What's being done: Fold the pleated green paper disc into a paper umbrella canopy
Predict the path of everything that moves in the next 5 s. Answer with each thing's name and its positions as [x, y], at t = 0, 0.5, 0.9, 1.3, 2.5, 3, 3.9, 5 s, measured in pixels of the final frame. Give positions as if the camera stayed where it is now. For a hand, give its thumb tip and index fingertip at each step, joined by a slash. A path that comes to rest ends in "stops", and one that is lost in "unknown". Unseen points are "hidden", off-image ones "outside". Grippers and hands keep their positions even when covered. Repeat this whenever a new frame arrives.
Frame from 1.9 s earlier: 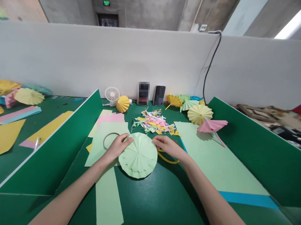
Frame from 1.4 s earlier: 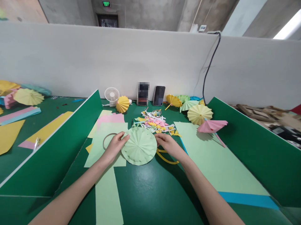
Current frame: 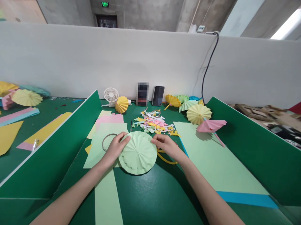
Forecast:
pleated light green paper disc: [137, 153] [138, 155] [139, 159] [141, 150] [146, 160] [145, 159] [141, 163] [143, 170]
left hand: [131, 136]/[129, 141] [133, 138]/[131, 142] [134, 140]/[134, 143] [132, 137]/[126, 144] [134, 139]/[131, 145] [134, 140]/[131, 146] [135, 142]/[131, 148] [138, 145]/[133, 150]
right hand: [151, 139]/[155, 145] [150, 139]/[154, 145] [151, 139]/[154, 145] [155, 133]/[158, 141] [153, 138]/[157, 144] [152, 138]/[157, 145] [148, 142]/[153, 149] [147, 144]/[149, 149]

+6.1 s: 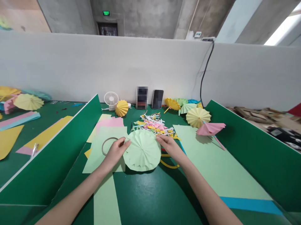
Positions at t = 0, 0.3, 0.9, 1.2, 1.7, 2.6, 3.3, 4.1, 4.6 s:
pleated light green paper disc: [142, 150] [141, 144] [137, 147] [136, 148] [137, 146] [131, 149] [130, 148] [133, 152] [135, 156]
left hand: [131, 140]/[122, 147] [128, 138]/[121, 146] [123, 138]/[135, 137] [130, 142]/[135, 136] [131, 141]/[134, 137] [121, 142]/[130, 135] [135, 150]/[130, 137] [125, 140]/[132, 138] [141, 167]/[137, 146]
right hand: [155, 137]/[158, 144] [156, 137]/[160, 144] [152, 140]/[152, 145] [149, 141]/[147, 143] [150, 141]/[149, 133] [135, 156]/[140, 138] [140, 152]/[139, 139] [139, 159]/[137, 163] [151, 140]/[144, 137]

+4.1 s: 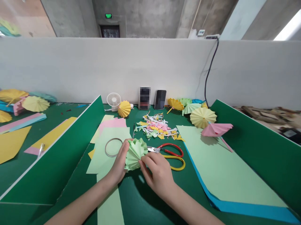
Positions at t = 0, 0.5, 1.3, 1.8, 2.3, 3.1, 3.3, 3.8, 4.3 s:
pleated light green paper disc: [136, 154] [138, 157] [143, 153] [137, 150] stops
left hand: [128, 141]/[135, 139] [145, 169]/[140, 147] [132, 143]/[137, 137] [137, 146]/[134, 136] [136, 146]/[134, 137] [131, 143]/[129, 135] [131, 143]/[129, 135] [136, 147]/[132, 137] [135, 146]/[130, 138]
right hand: [142, 160]/[140, 164] [154, 141]/[147, 138] [147, 151]/[145, 141] [144, 154]/[143, 148] [147, 153]/[144, 154] [148, 150]/[147, 147] [149, 150]/[147, 146] [151, 148]/[148, 146] [151, 148]/[148, 144]

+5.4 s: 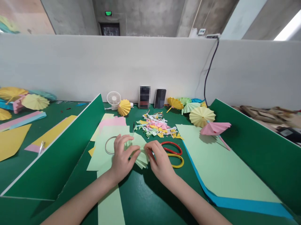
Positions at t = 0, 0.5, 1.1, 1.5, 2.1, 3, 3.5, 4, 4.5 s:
pleated light green paper disc: [139, 151] [138, 151] [138, 151] [139, 146] [139, 149] [136, 150] [138, 146] [135, 143] [138, 143]
left hand: [137, 149]/[139, 149] [137, 150]/[139, 151] [137, 149]/[139, 150] [135, 147]/[137, 149] [137, 149]/[139, 149] [138, 152]/[141, 152] [134, 148]/[137, 149] [132, 144]/[134, 146] [132, 148]/[138, 149]
right hand: [149, 150]/[144, 152] [146, 149]/[142, 151] [149, 148]/[146, 151] [154, 146]/[147, 148] [149, 149]/[144, 151] [148, 153]/[142, 152] [152, 150]/[146, 149] [156, 144]/[149, 140] [150, 147]/[146, 147]

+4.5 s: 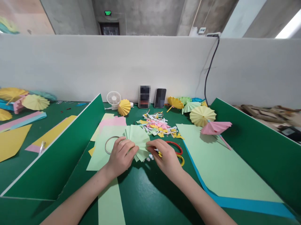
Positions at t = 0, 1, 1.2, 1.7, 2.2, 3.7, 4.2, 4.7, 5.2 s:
left hand: [132, 148]/[138, 149] [139, 151]/[141, 150] [138, 150]/[140, 149] [132, 144]/[136, 144] [136, 148]/[139, 147] [138, 149]/[139, 150] [134, 145]/[137, 145] [137, 147]/[138, 149] [137, 149]/[139, 149]

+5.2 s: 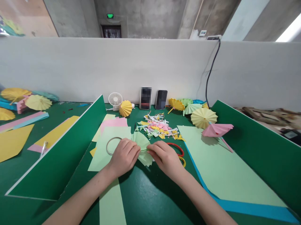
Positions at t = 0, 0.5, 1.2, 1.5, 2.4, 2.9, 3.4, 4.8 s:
right hand: [150, 150]/[147, 150] [149, 151]/[145, 152] [154, 147]/[151, 147] [158, 143]/[155, 144] [155, 146]/[150, 148] [152, 149]/[148, 151] [150, 151]/[145, 154] [151, 150]/[148, 153]

